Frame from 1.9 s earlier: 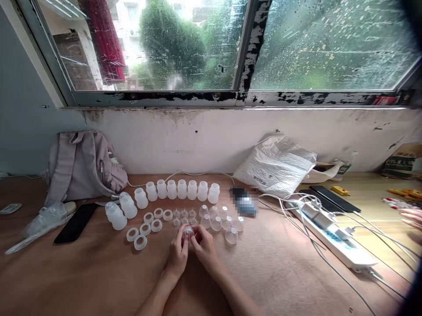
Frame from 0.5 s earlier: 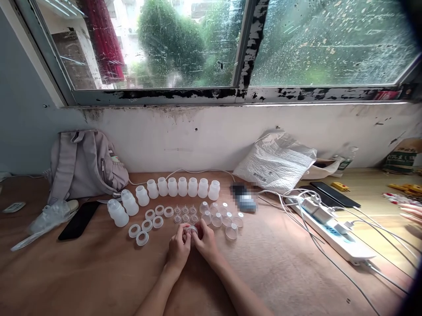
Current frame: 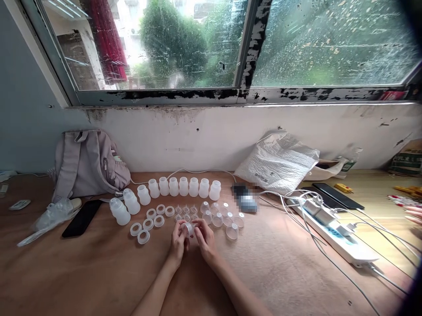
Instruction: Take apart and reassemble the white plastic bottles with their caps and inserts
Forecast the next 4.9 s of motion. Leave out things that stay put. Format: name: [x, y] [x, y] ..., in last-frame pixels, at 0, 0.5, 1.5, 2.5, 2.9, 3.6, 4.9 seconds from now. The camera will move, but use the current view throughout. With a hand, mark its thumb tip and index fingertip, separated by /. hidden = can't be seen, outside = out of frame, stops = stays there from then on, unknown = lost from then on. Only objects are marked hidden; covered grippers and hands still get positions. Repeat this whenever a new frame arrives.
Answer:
white plastic bottle: [144, 196] [144, 196] [144, 193] [170, 229] [174, 232] [175, 234] [176, 235]
white screw ring: [188, 229] [184, 231] [190, 220] [188, 220] [186, 226] [190, 228] [190, 231]
clear silicone nipple: [189, 229] [184, 228] [194, 220] [192, 220] [191, 225] [195, 226] [195, 228]
left hand: [187, 226]/[188, 225] [179, 224]/[188, 229] [151, 195]/[142, 188] [173, 231]/[167, 217] [179, 237]/[173, 219] [178, 241]/[176, 228] [179, 242]/[178, 229]
right hand: [196, 228]/[193, 225] [192, 232]/[192, 238] [198, 225]/[198, 231] [198, 224]/[194, 221] [197, 227]/[194, 225] [199, 224]/[197, 224] [199, 219]/[205, 229]

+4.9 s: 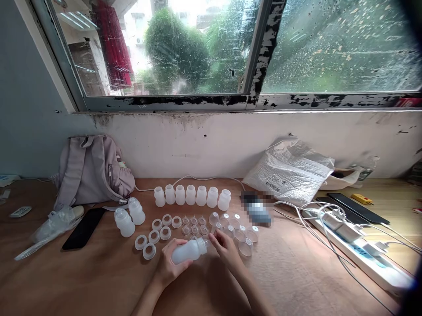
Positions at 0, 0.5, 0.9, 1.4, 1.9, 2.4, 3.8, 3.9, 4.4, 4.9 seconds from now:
white plastic bottle: [186, 252] [192, 255] [188, 251] [185, 260] [188, 259] [190, 264] [187, 253] [185, 250] [186, 253] [190, 260]
white screw ring: [201, 247] [205, 248] [202, 245] [199, 253] [201, 254] [204, 254] [199, 247] [198, 242] [201, 245] [205, 254]
clear dome cap: hidden hidden hidden hidden hidden hidden [217, 233] [219, 234] [209, 243] [210, 253]
left hand: [190, 260]/[188, 244] [192, 265]/[192, 246] [193, 257]/[190, 243] [184, 249]/[193, 251] [191, 259]/[193, 247] [192, 264]/[197, 256] [189, 261]/[188, 241] [188, 258]/[186, 239] [190, 261]/[188, 242] [193, 270]/[195, 249]
right hand: [210, 234]/[218, 245] [208, 235]/[215, 246] [207, 240]/[203, 227] [201, 257]/[195, 240] [202, 250]/[197, 243] [201, 252]/[194, 242] [217, 230]/[222, 225] [223, 229]/[226, 225] [213, 237]/[213, 234] [211, 239]/[208, 248]

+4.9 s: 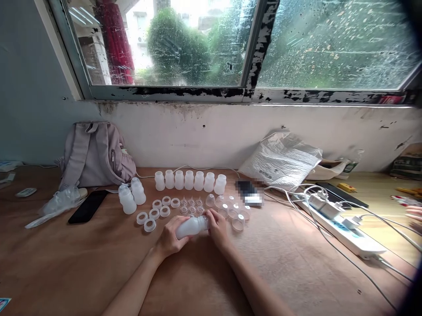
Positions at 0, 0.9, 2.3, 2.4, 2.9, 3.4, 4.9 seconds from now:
white plastic bottle: [188, 228] [188, 235] [187, 221] [188, 218] [177, 207] [150, 189] [149, 188]
white screw ring: [202, 223] [202, 229] [187, 211] [188, 208] [174, 193] [147, 178] [147, 179]
clear dome cap: [206, 222] [206, 228] [186, 206] [187, 204] [173, 188] [146, 174] [146, 176]
white screw ring: [165, 212] [165, 212] [165, 212] [165, 212] [165, 212] [165, 212] [184, 216]
left hand: [191, 236]/[192, 219] [189, 241]/[192, 225] [193, 231]/[178, 205] [192, 223]/[179, 200] [178, 191]/[173, 185] [154, 177]/[148, 173] [186, 222]/[186, 219]
right hand: [208, 211]/[205, 219] [207, 217]/[206, 227] [205, 215]/[201, 212] [207, 213]/[202, 212] [209, 214]/[203, 213] [208, 215]/[201, 217] [193, 227]/[189, 222]

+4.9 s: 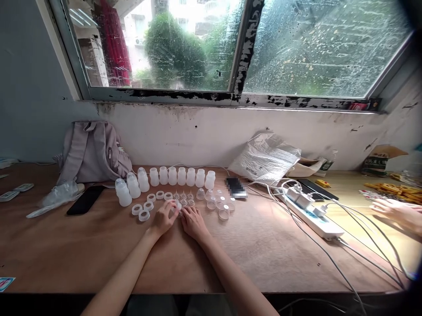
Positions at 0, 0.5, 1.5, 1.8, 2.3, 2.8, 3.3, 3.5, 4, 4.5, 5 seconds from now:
white screw ring: [175, 206] [178, 211] [189, 209] [187, 209] [186, 209] [187, 207] stops
left hand: [177, 210]/[177, 209] [181, 216]/[181, 206] [188, 207]/[190, 207] [187, 207]/[188, 206] [186, 208]/[187, 207] [186, 209]/[187, 203] [187, 211]/[187, 204] [186, 212]/[188, 204] [185, 212]/[188, 204] [184, 211]/[187, 200] [186, 213]/[190, 202]
right hand: [183, 216]/[180, 212] [185, 216]/[183, 213] [193, 209]/[192, 207] [191, 207]/[189, 207] [189, 208]/[189, 209] [191, 208]/[189, 204] [191, 209]/[190, 206] [191, 209]/[190, 207] [190, 210]/[191, 209] stops

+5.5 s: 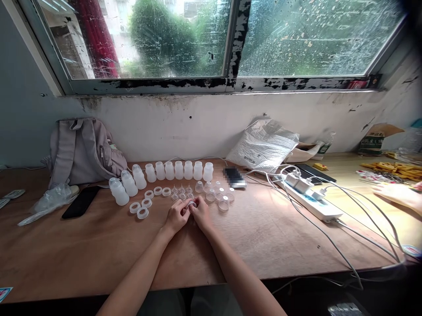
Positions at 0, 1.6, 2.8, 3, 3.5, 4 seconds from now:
white plastic bottle: [150, 173] [150, 173] [157, 175] [170, 200] [176, 201] [178, 200]
white screw ring: [191, 204] [181, 205] [185, 197] [190, 195] [191, 192] [194, 195]
clear silicone nipple: [192, 203] [182, 204] [189, 197] [193, 196] [195, 194] [199, 196]
left hand: [187, 209]/[192, 199] [178, 196]/[184, 205] [156, 175]/[155, 173] [163, 191]/[165, 188] [182, 205]/[173, 190] [179, 205]/[176, 194]
right hand: [192, 205]/[193, 205] [185, 204]/[187, 212] [191, 198]/[192, 199] [195, 195]/[196, 197] [199, 194]/[199, 194] [202, 193]/[203, 192]

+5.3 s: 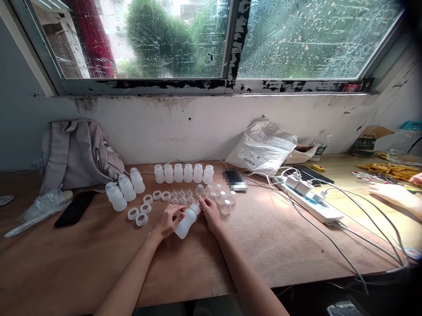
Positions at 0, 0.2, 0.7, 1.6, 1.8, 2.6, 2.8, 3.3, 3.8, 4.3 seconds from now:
white plastic bottle: [185, 223] [186, 220] [184, 212] [186, 212] [186, 224] [189, 216] [188, 224] [186, 212] [182, 208] [178, 206]
white screw ring: [195, 209] [195, 207] [193, 205] [196, 204] [196, 211] [197, 208] [196, 211] [194, 205] [189, 201] [185, 199]
clear silicone nipple: [199, 205] [199, 203] [198, 204] hidden hidden hidden hidden hidden [193, 197] [190, 196]
clear dome cap: [226, 207] [226, 207] [226, 207] [226, 207] [226, 207] [226, 207] [226, 207] [226, 207] [220, 205] [195, 211]
left hand: [184, 214]/[188, 208] [188, 216]/[189, 215] [186, 219]/[183, 205] [192, 220]/[188, 207] [193, 220]/[196, 215] [195, 223]/[191, 210] [195, 223]/[196, 215] [190, 219]/[187, 205] [183, 215]/[181, 201] [180, 211]/[177, 199]
right hand: [200, 197]/[203, 206] [200, 197]/[201, 204] [197, 199]/[196, 199] [192, 203]/[194, 203] [193, 204]/[191, 202] [193, 202]/[192, 203] [193, 203]/[191, 204] [192, 204]/[193, 198] [216, 201]/[220, 190] [198, 205]/[195, 202]

